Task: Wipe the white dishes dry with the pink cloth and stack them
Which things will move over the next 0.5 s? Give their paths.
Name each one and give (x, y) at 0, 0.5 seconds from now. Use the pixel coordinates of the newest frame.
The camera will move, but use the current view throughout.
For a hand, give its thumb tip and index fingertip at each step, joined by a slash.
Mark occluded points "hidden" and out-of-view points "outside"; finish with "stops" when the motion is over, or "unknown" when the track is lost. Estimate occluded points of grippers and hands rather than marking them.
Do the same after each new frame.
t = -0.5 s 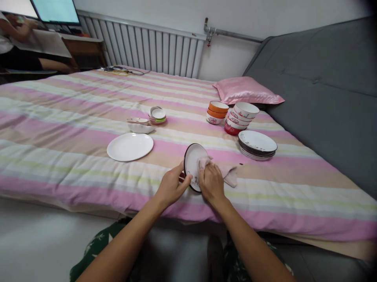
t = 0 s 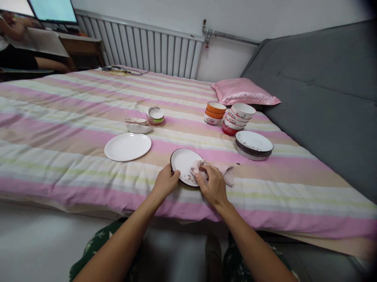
pink cloth: (214, 172) (208, 176)
right hand: (198, 174)/(200, 169) (253, 176)/(258, 171)

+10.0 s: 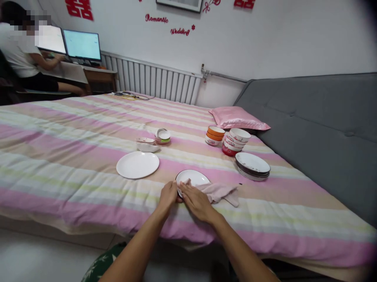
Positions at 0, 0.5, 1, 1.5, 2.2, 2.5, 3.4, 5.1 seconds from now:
white floral plate with dark rim: (193, 184) (195, 185) (200, 187) (204, 173) (197, 161) (203, 167) (223, 164) (257, 157)
pink cloth: (213, 192) (221, 188) (222, 187) (227, 183) (206, 195) stops
left hand: (175, 181)/(181, 186) (188, 184)/(185, 183) (198, 195)/(195, 193) (207, 186)/(201, 178) (203, 175)/(197, 165) (208, 180)/(203, 172) (216, 184)/(210, 179) (207, 183)/(203, 182)
right hand: (184, 195)/(178, 185) (207, 198)/(200, 188) (215, 189)/(213, 175) (224, 178)/(224, 172) unknown

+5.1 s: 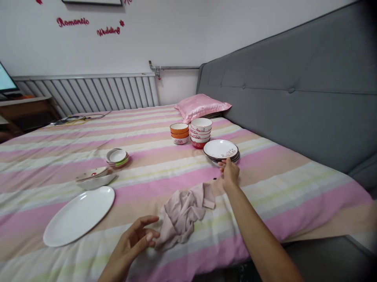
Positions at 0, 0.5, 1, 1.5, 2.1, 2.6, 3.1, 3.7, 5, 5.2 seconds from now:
pink cloth: (183, 212) (183, 212) (187, 206) (190, 204) (190, 194) (192, 189) (186, 208) (192, 194) (189, 193) (187, 193)
plain white oval plate: (80, 215) (80, 215) (80, 215) (81, 219) (97, 224) (160, 221) (157, 214) (164, 220) (167, 233) (168, 233)
left hand: (153, 228)/(158, 220) (128, 222)/(128, 218) (52, 251)/(35, 261) (69, 242)/(60, 247) (84, 249)/(81, 242) (146, 249)/(146, 234) (150, 254)/(153, 231) (152, 253)/(154, 233) (153, 260)/(160, 237) (154, 258)/(160, 236)
right hand: (227, 158)/(222, 161) (217, 162)/(217, 163) (156, 253)/(161, 233) (157, 248)/(155, 234) (188, 187)/(187, 191) (194, 192)/(189, 187) (139, 262)/(130, 235) (159, 215)/(155, 194) (152, 233)/(152, 210) (151, 229)/(151, 209)

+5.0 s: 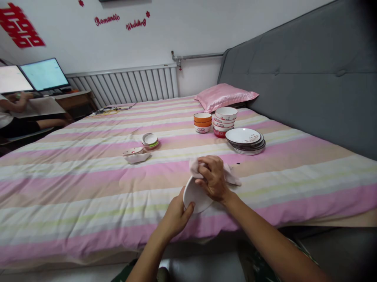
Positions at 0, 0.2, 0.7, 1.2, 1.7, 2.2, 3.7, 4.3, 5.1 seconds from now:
pink cloth: (213, 169) (212, 169) (230, 172) (230, 175) (221, 155) (214, 174) (221, 179) (221, 179) (211, 173)
plain white oval plate: (198, 193) (199, 193) (201, 186) (198, 185) (199, 180) (195, 186) (174, 185) (174, 183) (191, 185)
left hand: (193, 202)/(196, 190) (194, 202)/(196, 190) (193, 201)/(195, 187) (192, 200)/(191, 188) (189, 193)/(187, 183) (181, 188)/(184, 181) (159, 194)/(159, 190) (160, 191)/(157, 192) (176, 189)/(175, 182)
right hand: (195, 181)/(192, 168) (194, 179)/(192, 168) (215, 161)/(211, 163) (215, 164)/(214, 170) (222, 165)/(219, 162) (216, 177)/(210, 172) (200, 178)/(198, 180) (200, 179)/(199, 180) (215, 173)/(210, 169)

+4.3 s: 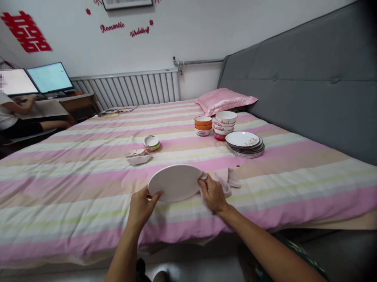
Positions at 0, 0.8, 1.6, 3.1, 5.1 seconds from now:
pink cloth: (221, 180) (212, 173) (225, 177) (209, 172) (216, 169)
plain white oval plate: (176, 183) (192, 185) (186, 182) (190, 183) (189, 180)
left hand: (162, 191)/(159, 192) (178, 189)/(177, 183) (169, 186)/(168, 189) (176, 191)/(176, 183) (174, 194)/(175, 193)
right hand: (201, 180)/(200, 181) (216, 174)/(210, 170) (208, 171)/(206, 170) (211, 174)/(207, 169) (213, 170)/(209, 167)

